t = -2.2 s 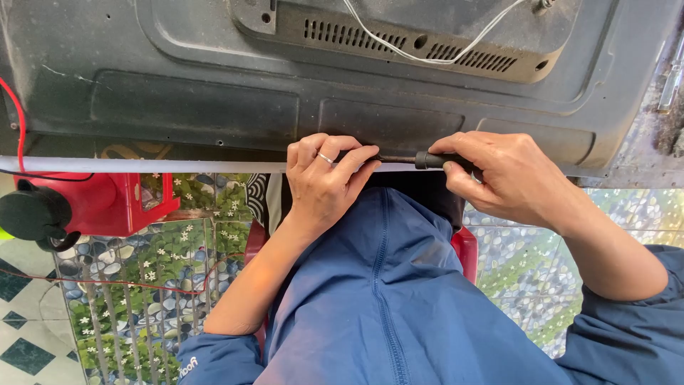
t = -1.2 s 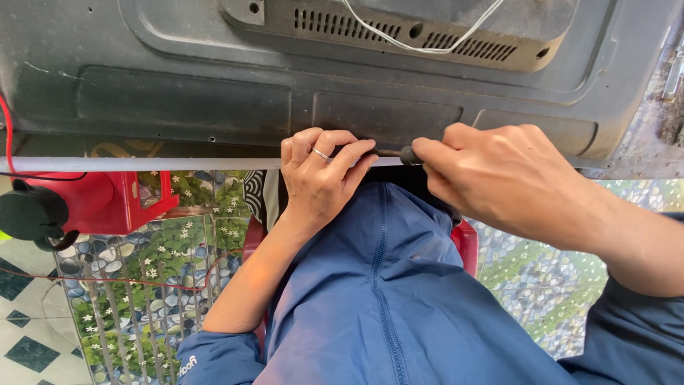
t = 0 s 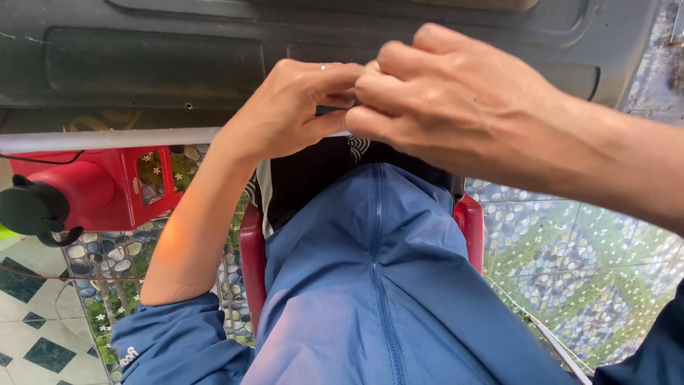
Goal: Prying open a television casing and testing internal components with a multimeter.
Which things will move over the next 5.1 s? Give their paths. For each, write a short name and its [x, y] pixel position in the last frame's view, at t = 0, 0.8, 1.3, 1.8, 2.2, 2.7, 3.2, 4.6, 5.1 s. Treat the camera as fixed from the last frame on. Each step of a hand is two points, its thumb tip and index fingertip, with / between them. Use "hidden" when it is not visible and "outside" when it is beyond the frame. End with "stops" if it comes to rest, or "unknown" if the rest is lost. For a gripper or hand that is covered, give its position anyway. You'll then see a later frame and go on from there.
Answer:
clear tester screwdriver with brass cap: hidden outside outside [607, 91] [443, 90] [430, 95] [376, 103] hidden hidden
left hand: [356, 113]/[378, 85] [361, 95]/[371, 104] [360, 91]/[364, 104] [353, 118]/[356, 91] [352, 116]/[353, 91] [349, 115]/[355, 94] [377, 112]/[382, 96] [365, 118]/[388, 107] [370, 107]/[347, 111]
right hand: [391, 110]/[385, 119] outside outside [635, 92]/[636, 81] [468, 80]/[462, 68] [439, 88]/[445, 78] [414, 93]/[399, 103] [415, 127]/[399, 147] [404, 114]/[410, 134]

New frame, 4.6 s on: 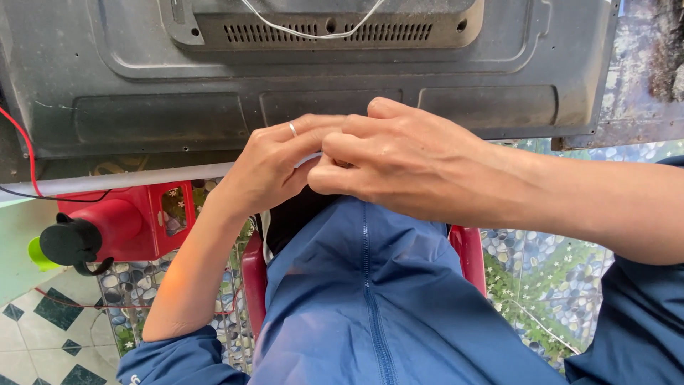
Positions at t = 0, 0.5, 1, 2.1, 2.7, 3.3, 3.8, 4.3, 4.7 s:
clear tester screwdriver with brass cap: hidden hidden hidden hidden [552, 70] [555, 76] [556, 81] [226, 24] [7, 7]
left hand: [326, 148]/[344, 138] [334, 138]/[313, 143] [338, 148]/[335, 143] [322, 132]/[333, 141] outside outside outside [23, 100]/[0, 81] [11, 144]/[4, 118]
right hand: [362, 154]/[347, 171] [350, 143]/[354, 160] [345, 174]/[327, 136] [387, 128]/[383, 153] [599, 82]/[613, 79] unknown

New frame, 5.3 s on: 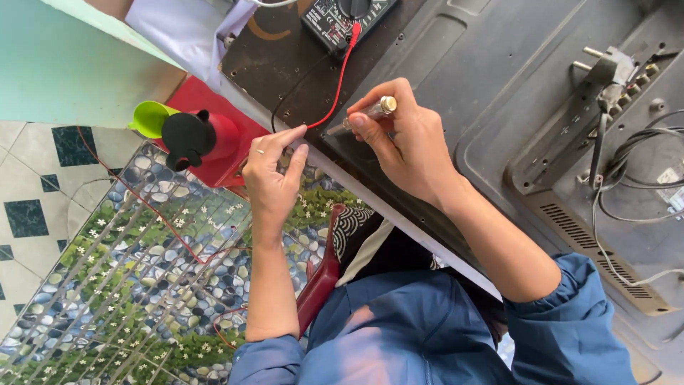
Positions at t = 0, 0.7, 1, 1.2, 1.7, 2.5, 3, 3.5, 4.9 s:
clear tester screwdriver with brass cap: [361, 118] [358, 113] [355, 116] [355, 117] [334, 134] hidden hidden hidden [454, 170]
left hand: [304, 145]/[305, 129] [318, 148]/[316, 126] [322, 149]/[317, 125] [323, 148]/[318, 126] [326, 148]/[319, 130] [299, 138]/[293, 156] [296, 136]/[278, 156] [284, 142]/[278, 153] [320, 137]/[319, 135]
right hand: [357, 116]/[365, 106] [352, 111]/[366, 103] [346, 115]/[360, 108] [346, 116]/[360, 109] [332, 143]/[334, 134] [348, 137]/[326, 136] [327, 141]/[296, 152] [322, 142]/[301, 154] [475, 178]/[462, 174]

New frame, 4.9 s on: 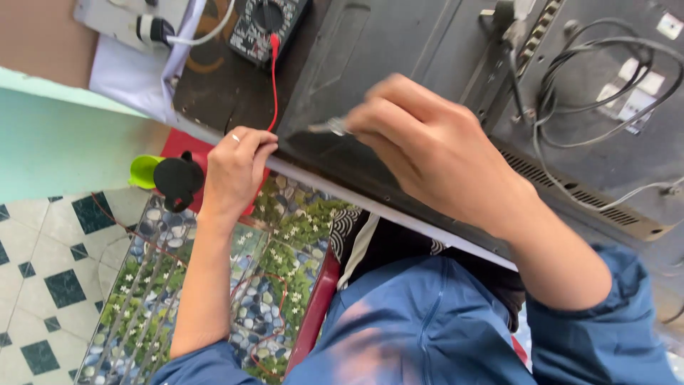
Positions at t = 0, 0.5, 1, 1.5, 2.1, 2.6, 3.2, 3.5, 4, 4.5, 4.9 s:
clear tester screwdriver with brass cap: [342, 126] [498, 174] [535, 214] [608, 162] [337, 3] [331, 14] [318, 2] outside hidden hidden hidden
left hand: [272, 142]/[271, 140] [274, 127]/[264, 133] unknown
right hand: [362, 129]/[351, 128] [512, 185]/[516, 178] [559, 239]/[569, 221] [647, 173]/[655, 159] outside outside outside outside outside outside outside

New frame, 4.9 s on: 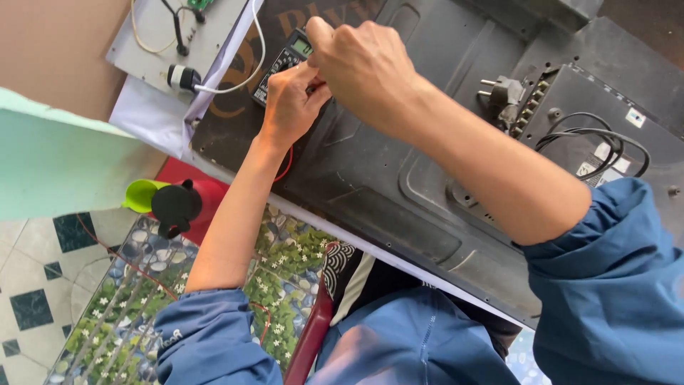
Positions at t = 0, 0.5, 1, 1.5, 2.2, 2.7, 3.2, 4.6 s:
left hand: [331, 79]/[330, 81] [339, 81]/[324, 88] [333, 87]/[330, 77] [339, 81]/[326, 86] [339, 78]/[325, 72] [342, 82]/[319, 87] [338, 82]/[317, 84] [341, 87]/[350, 64]
right hand: [342, 59]/[338, 54] [353, 72]/[330, 75] [354, 75]/[332, 70] [338, 80]/[333, 63] [342, 73]/[327, 54] [342, 81]/[314, 60] [336, 84]/[322, 57] [402, 103]/[400, 98]

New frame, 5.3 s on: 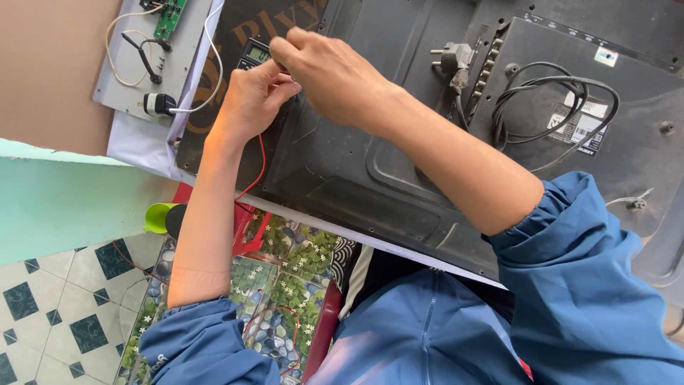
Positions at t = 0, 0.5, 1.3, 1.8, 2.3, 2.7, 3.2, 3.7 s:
clear tester screwdriver with brass cap: [286, 70] [287, 68] [284, 71] hidden hidden hidden hidden [425, 54]
left hand: [295, 84]/[297, 75] [294, 83]/[301, 60] [294, 83]/[300, 62] [286, 80]/[298, 65] [284, 84]/[290, 81] [284, 83]/[275, 95] [289, 89]/[271, 95] [268, 98]/[280, 84]
right hand: [326, 72]/[297, 67] [324, 68]/[298, 65] [317, 69]/[289, 61] [305, 74]/[276, 46] [283, 69]/[276, 40] [298, 72]/[268, 78] [291, 75]/[278, 77] [462, 47]/[456, 55]

